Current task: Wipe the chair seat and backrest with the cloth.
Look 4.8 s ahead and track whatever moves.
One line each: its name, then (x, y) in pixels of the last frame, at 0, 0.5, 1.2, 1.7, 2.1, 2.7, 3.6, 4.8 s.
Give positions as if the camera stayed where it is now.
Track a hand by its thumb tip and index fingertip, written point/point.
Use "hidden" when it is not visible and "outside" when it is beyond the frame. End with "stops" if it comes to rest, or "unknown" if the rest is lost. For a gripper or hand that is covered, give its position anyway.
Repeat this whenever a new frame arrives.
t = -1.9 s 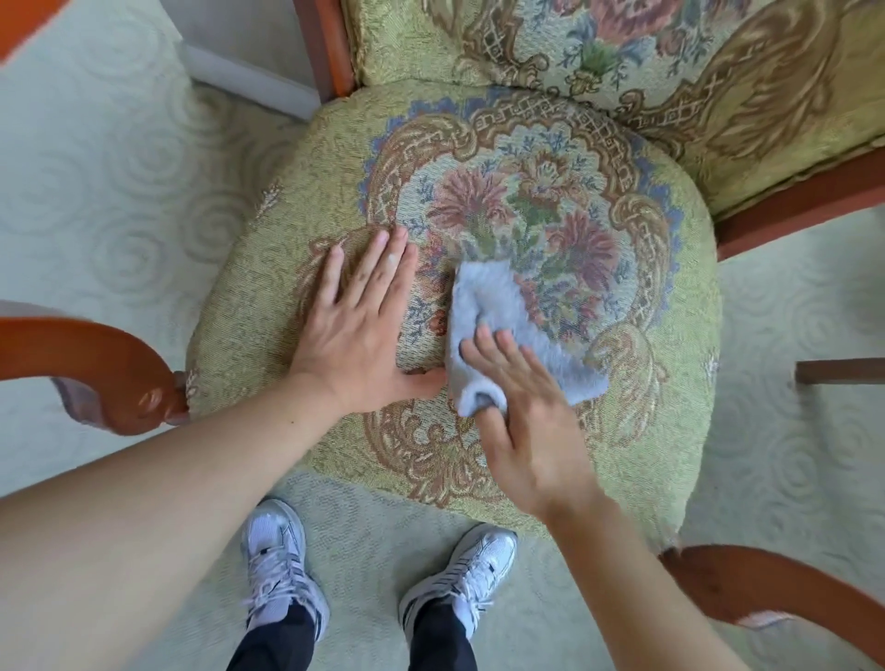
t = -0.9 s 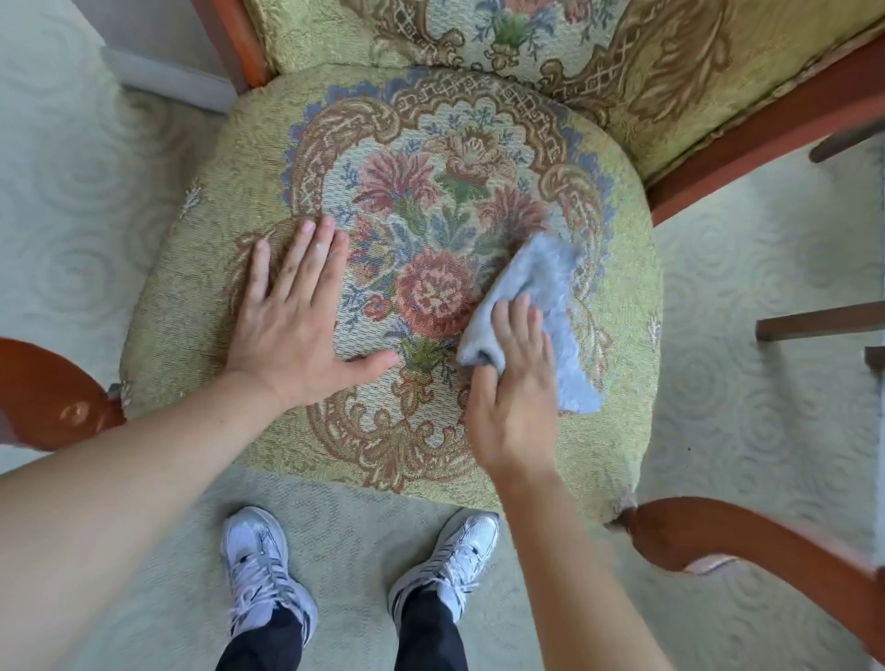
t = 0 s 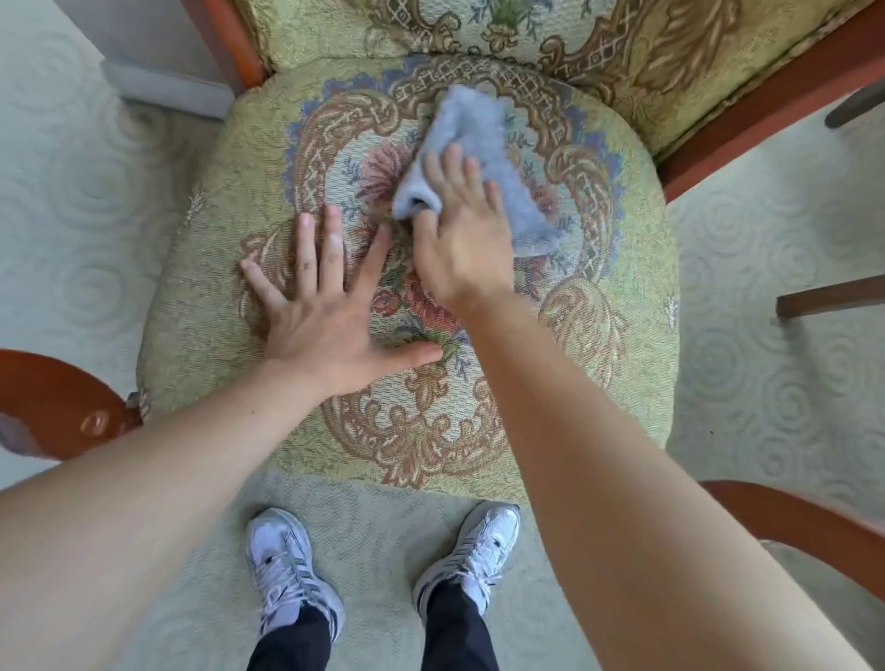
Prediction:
light grey cleaning cloth: (473, 163) (610, 308) (531, 351) (499, 162) (429, 305) (707, 20) hidden hidden
left hand: (440, 347)/(375, 220) (441, 357)/(375, 220) (444, 354)/(379, 220) (412, 379)/(363, 238) (393, 382)/(336, 240) (378, 90)/outside outside outside
right hand: (429, 200)/(438, 150) (660, 336)/(643, 367) (504, 400)/(475, 357) (449, 175)/(461, 138) (410, 362)/(380, 312) (780, 23)/(815, 30) unknown

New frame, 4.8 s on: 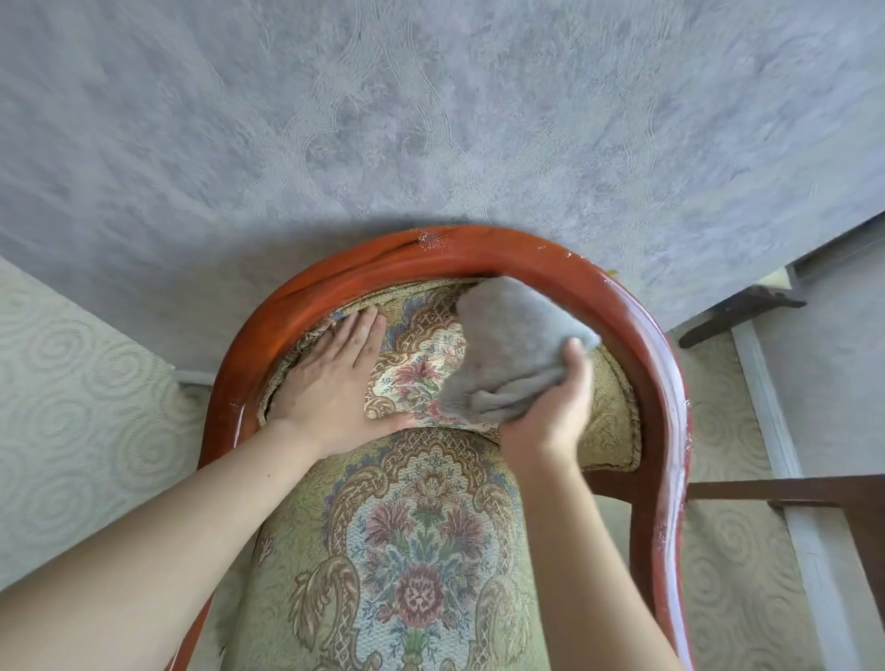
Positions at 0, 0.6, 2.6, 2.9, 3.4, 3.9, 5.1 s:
light grey cleaning cloth: (512, 349) (476, 305) (717, 320) (621, 294) (423, 236) (611, 287) (671, 365)
left hand: (417, 412)/(378, 308) (414, 416)/(380, 310) (420, 294)/(372, 234) (411, 285)/(364, 264) (387, 272)/(360, 262) (410, 285)/(360, 269) (413, 283)/(359, 272)
right hand: (565, 339)/(529, 326) (452, 310)/(455, 300) (710, 331)/(678, 332) (599, 298)/(636, 275) (391, 275)/(396, 227) (591, 321)/(607, 284) (673, 365)/(667, 380)

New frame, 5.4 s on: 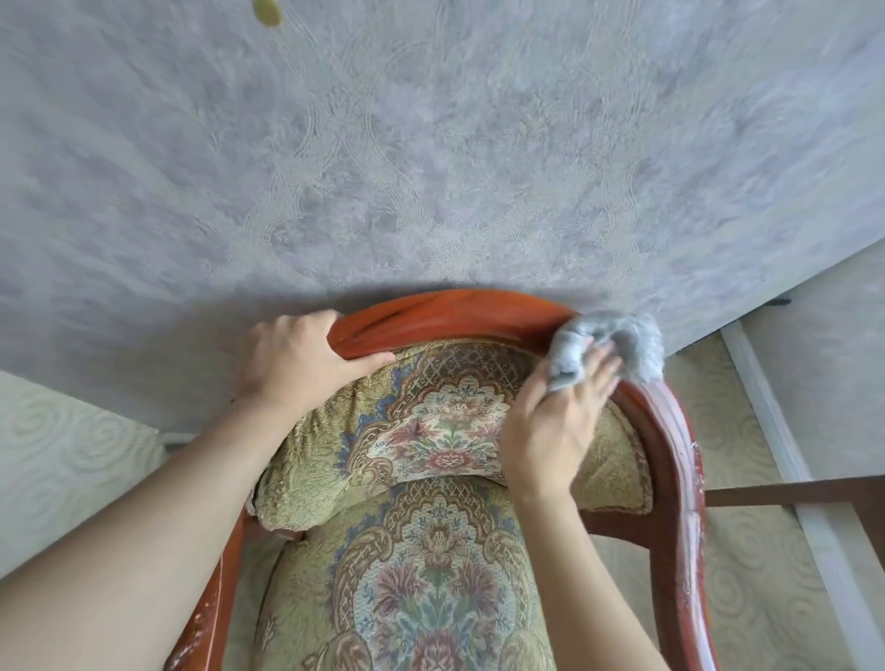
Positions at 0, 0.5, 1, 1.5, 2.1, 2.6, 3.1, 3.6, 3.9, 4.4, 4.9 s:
light grey cleaning cloth: (608, 347) (479, 316) (649, 363) (397, 315) (473, 296) (275, 360) (160, 499) outside outside outside outside
left hand: (397, 357)/(340, 346) (399, 360)/(338, 346) (391, 361)/(341, 346) (359, 340)/(332, 343) (270, 469)/(187, 416) outside outside outside outside outside outside
right hand: (556, 369)/(596, 343) (459, 381)/(484, 327) (610, 385)/(653, 367) (359, 358)/(372, 302) (468, 358)/(467, 302) (272, 416)/(272, 353) (174, 554)/(175, 482) outside outside outside outside

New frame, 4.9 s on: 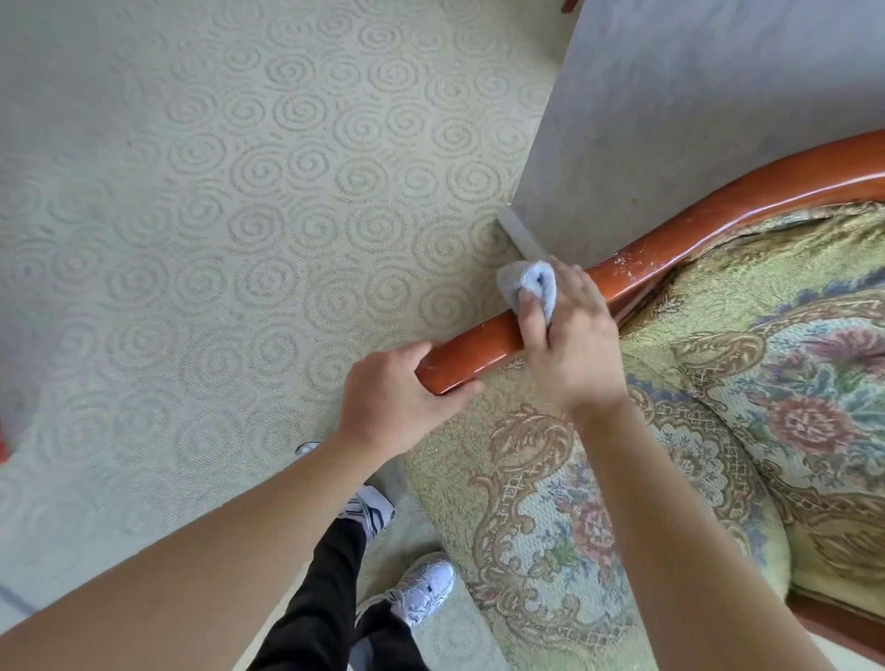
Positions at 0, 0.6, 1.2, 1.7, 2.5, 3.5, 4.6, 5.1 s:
light grey cleaning cloth: (530, 288) (528, 301) (585, 279) (819, 139) outside outside (881, 148) outside
left hand: (482, 382)/(453, 354) (481, 384)/(457, 356) (542, 360)/(479, 344) (634, 310)/(565, 274) (651, 297)/(576, 305) (659, 289)/(585, 299) (630, 301)/(576, 300) (627, 299)/(575, 297)
right hand: (527, 291)/(533, 280) (529, 313)/(528, 303) (591, 304)/(587, 278) (785, 185)/(800, 152) outside outside (807, 178)/(832, 144) outside

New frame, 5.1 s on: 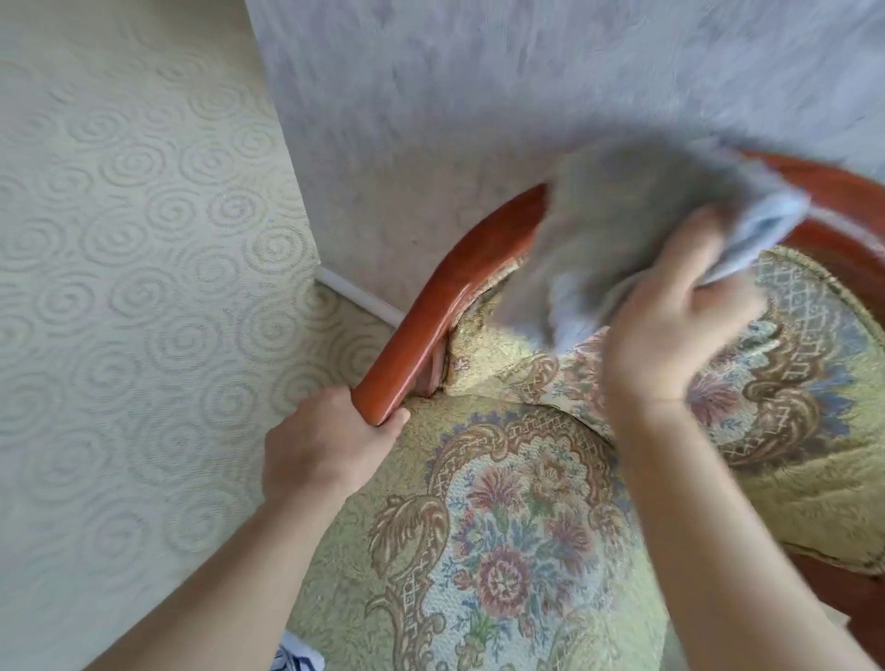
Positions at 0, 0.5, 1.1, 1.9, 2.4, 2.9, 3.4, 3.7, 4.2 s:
light grey cleaning cloth: (639, 232) (434, 312) (593, 203) (543, 361) outside outside outside outside outside
left hand: (407, 403)/(362, 416) (400, 405)/(355, 424) (406, 403)/(364, 413) (411, 402)/(364, 417) (646, 414)/(605, 385) outside outside outside outside
right hand: (707, 220)/(644, 254) (398, 366)/(405, 319) (531, 241)/(566, 194) (537, 396)/(522, 345) outside outside outside outside outside

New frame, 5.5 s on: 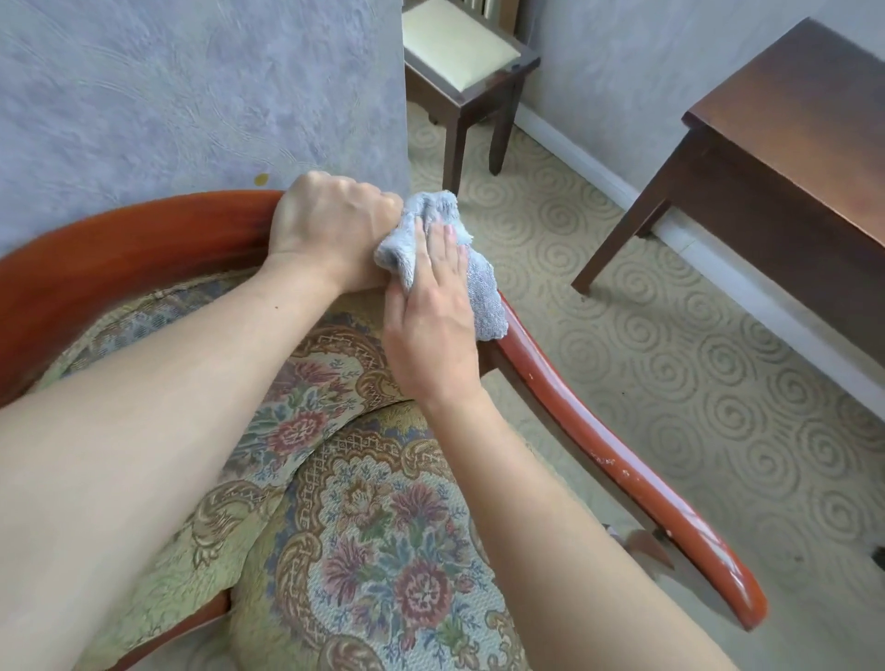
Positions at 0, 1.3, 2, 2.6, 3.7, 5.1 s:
light grey cleaning cloth: (445, 257) (703, 472) (591, 430) (661, 491) (603, 434) (715, 537)
left hand: (396, 222)/(375, 234) (559, 435)/(529, 365) (560, 392)/(533, 366) (558, 429)/(532, 366) (566, 421)/(529, 370) (559, 428)/(526, 367)
right hand: (403, 279)/(425, 230) (732, 470)/(719, 524) (540, 442)/(566, 394) (595, 471)/(632, 434) (572, 460)/(580, 402) (660, 548)/(682, 494)

